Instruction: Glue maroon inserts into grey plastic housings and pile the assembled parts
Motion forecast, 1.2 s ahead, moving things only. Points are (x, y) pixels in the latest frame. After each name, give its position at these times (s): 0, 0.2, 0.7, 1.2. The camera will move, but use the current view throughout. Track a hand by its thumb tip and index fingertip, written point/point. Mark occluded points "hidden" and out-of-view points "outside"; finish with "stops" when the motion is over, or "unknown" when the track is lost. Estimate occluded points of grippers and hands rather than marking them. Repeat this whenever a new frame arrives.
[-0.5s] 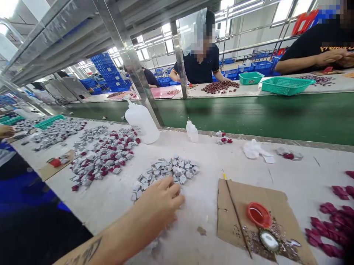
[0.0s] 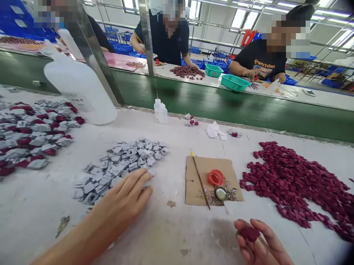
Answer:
maroon insert: hidden hidden (239, 203) (223, 197)
left hand: (134, 192)/(146, 193) (135, 189)/(149, 189) (185, 262)/(179, 259) (181, 252)/(183, 248)

